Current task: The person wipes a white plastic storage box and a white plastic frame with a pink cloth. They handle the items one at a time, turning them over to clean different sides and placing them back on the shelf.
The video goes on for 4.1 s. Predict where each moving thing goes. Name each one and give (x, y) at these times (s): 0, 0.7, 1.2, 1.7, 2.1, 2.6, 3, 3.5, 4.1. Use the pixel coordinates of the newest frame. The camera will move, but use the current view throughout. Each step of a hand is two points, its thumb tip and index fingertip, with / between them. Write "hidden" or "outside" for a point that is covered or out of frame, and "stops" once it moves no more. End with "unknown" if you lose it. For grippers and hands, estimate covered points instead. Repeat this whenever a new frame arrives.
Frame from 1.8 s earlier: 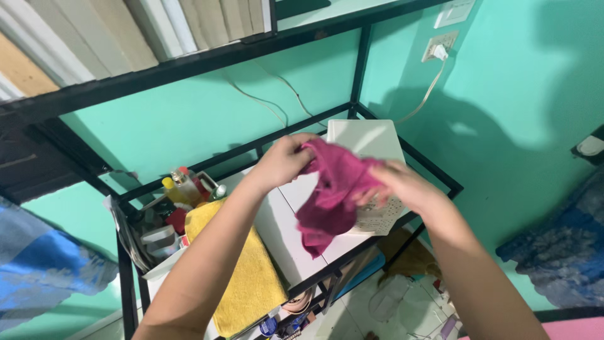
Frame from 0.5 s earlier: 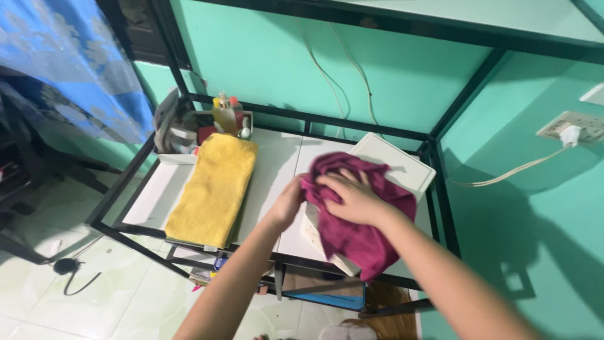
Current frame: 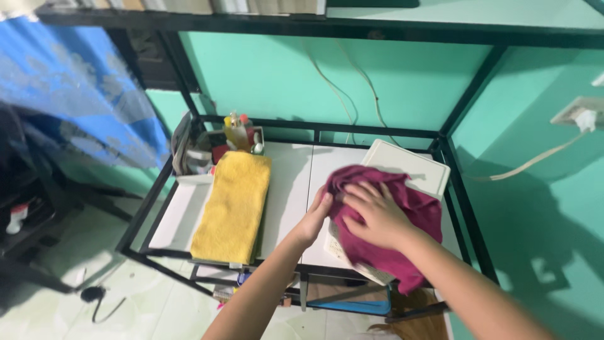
pink cloth: (387, 222) (392, 207) (399, 214) (412, 191) (440, 203) (416, 201) (422, 219) (412, 217) (420, 254)
white plastic drawer frame: (396, 194) (387, 207) (392, 203) (410, 215) (414, 209) (405, 188) (406, 176) (399, 183) (404, 184)
left hand: (328, 193)/(335, 183) (335, 207)/(325, 186) (329, 206)/(328, 199) (384, 193)/(381, 180) (386, 189)/(385, 180) (375, 176)/(368, 167) (374, 176)/(368, 164) (362, 177)/(353, 184) (392, 223)/(373, 194)
right hand: (346, 222)/(344, 198) (369, 190)/(357, 177) (367, 208)/(349, 188) (402, 150)/(398, 135) (460, 186)/(460, 173) (424, 176)/(424, 160) (408, 218)/(408, 198) (403, 233)/(393, 211) (393, 243)/(406, 225)

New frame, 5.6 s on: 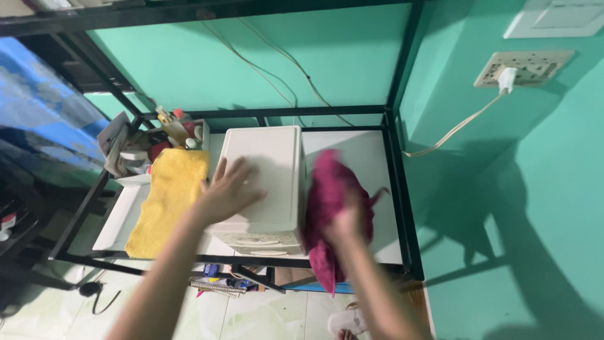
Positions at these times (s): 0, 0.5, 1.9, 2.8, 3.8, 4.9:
pink cloth: (335, 212) (336, 225) (313, 187) (306, 164) (329, 181) (330, 197)
white plastic drawer frame: (262, 187) (257, 182) (251, 188) (255, 182) (254, 197) (247, 191)
left hand: (262, 198)/(253, 169) (273, 179)/(256, 154) (269, 180)/(252, 158) (269, 179)/(254, 155) (238, 174)/(226, 154) (233, 168)/(224, 147)
right hand: (352, 185)/(328, 177) (306, 199)/(303, 197) (289, 151)/(290, 138) (299, 125)/(293, 129) (309, 174)/(301, 170) (307, 198)/(310, 191)

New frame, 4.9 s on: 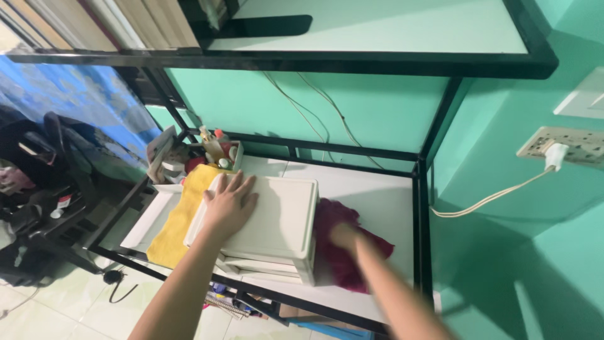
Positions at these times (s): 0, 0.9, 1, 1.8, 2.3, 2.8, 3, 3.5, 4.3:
pink cloth: (347, 241) (325, 223) (326, 242) (341, 231) (346, 240) (342, 250) (338, 242) (329, 253) (385, 271)
white plastic drawer frame: (264, 223) (259, 222) (260, 222) (258, 222) (260, 222) (258, 222) (257, 222) (257, 220) (333, 223)
white drawer with cosmetics and black case: (262, 263) (263, 260) (264, 260) (257, 259) (254, 256) (251, 257) (251, 256) (245, 260) (192, 235)
white drawer with hairbrush and green item: (264, 274) (264, 270) (264, 271) (264, 272) (269, 270) (269, 270) (268, 270) (267, 267) (332, 270)
left hand: (255, 198)/(251, 177) (270, 216)/(256, 190) (268, 214)/(257, 189) (268, 217)/(259, 193) (268, 216)/(258, 193) (269, 215)/(259, 192) (267, 216)/(258, 193) (261, 209)/(248, 186) (225, 222)/(229, 207)
right hand: (323, 238)/(328, 231) (315, 246)/(309, 235) (320, 263)/(313, 255) (350, 209)/(353, 201) (315, 243)/(313, 226) (322, 245)/(311, 228) (324, 259)/(309, 240) (333, 239)/(321, 229) (372, 213)/(381, 190)

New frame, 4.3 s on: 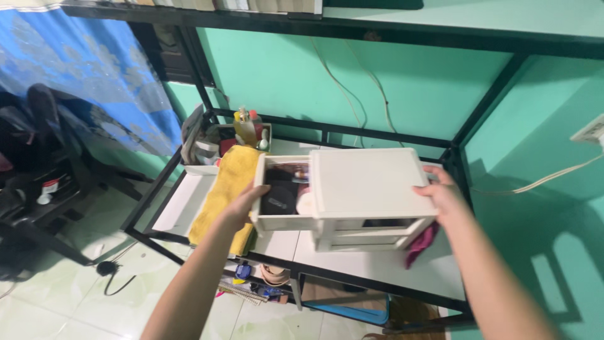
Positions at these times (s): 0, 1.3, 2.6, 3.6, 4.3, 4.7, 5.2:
pink cloth: (422, 243) (422, 243) (421, 165) (394, 158) (399, 168) (456, 210) (408, 217)
white plastic drawer frame: (370, 196) (397, 187) (414, 184) (379, 193) (377, 190) (405, 190) (411, 194)
white drawer with cosmetics and black case: (286, 192) (260, 180) (278, 193) stops
white drawer with hairbrush and green item: (363, 241) (374, 220) (329, 223) (259, 154) stops
left hand: (267, 189)/(264, 174) (237, 193)/(219, 194) (305, 234)/(291, 225) (238, 166)/(225, 173) (326, 196)/(317, 156) (372, 213)/(365, 197) (372, 170)/(376, 175)
right hand: (414, 189)/(421, 168) (441, 162)/(441, 152) (377, 206)/(370, 172) (385, 211)/(352, 194) (435, 139)/(427, 138) (548, 191)/(516, 151) (380, 239)/(377, 211)

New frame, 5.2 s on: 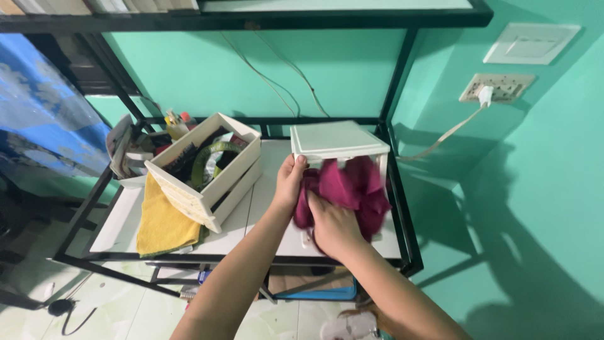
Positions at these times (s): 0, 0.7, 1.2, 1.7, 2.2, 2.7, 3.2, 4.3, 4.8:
pink cloth: (347, 194) (339, 201) (326, 198) (438, 117) (386, 168) (368, 182) (369, 209) (368, 202) (376, 189)
white plastic drawer frame: (340, 170) (319, 168) (310, 163) (318, 167) (326, 183) (314, 179) (318, 179) (299, 170) (313, 169)
left hand: (301, 156)/(308, 159) (298, 155)/(301, 163) (283, 146)/(289, 154) (284, 128)/(287, 145) (321, 139)/(325, 153) (347, 155)/(338, 159) (365, 166)/(353, 167) (319, 167)/(316, 170) (288, 138)/(292, 151)
right hand: (318, 215)/(310, 191) (344, 197)/(337, 189) (349, 194)/(339, 187) (525, 96)/(494, 75) (368, 144)/(375, 137) (367, 158)/(373, 152) (362, 181)/(361, 172) (374, 186)/(372, 176) (397, 169)/(391, 166)

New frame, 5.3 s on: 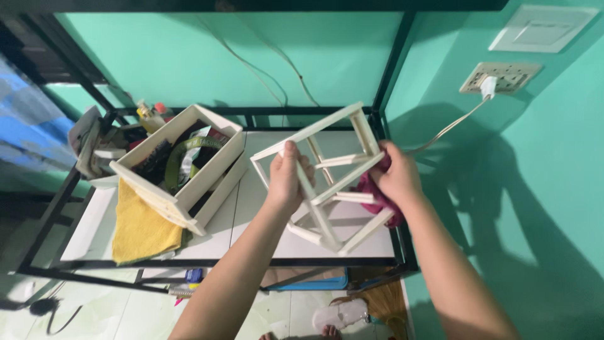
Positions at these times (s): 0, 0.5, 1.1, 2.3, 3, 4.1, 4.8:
pink cloth: (379, 189) (369, 210) (370, 186) (375, 220) (432, 185) (324, 217) (367, 175)
white plastic drawer frame: (323, 178) (312, 171) (303, 160) (301, 161) (293, 174) (298, 187) (313, 185)
left hand: (287, 141)/(297, 159) (326, 147)/(322, 149) (324, 141)/(320, 147) (299, 145)/(304, 151) (237, 146)/(249, 160) (255, 139)/(260, 148) (280, 128)/(282, 138)
right hand: (367, 167)/(378, 146) (365, 192)/(363, 179) (362, 201)/(364, 193) (401, 199)/(377, 194) (487, 176)/(462, 154) (316, 187)/(313, 176) (318, 159)/(307, 142)

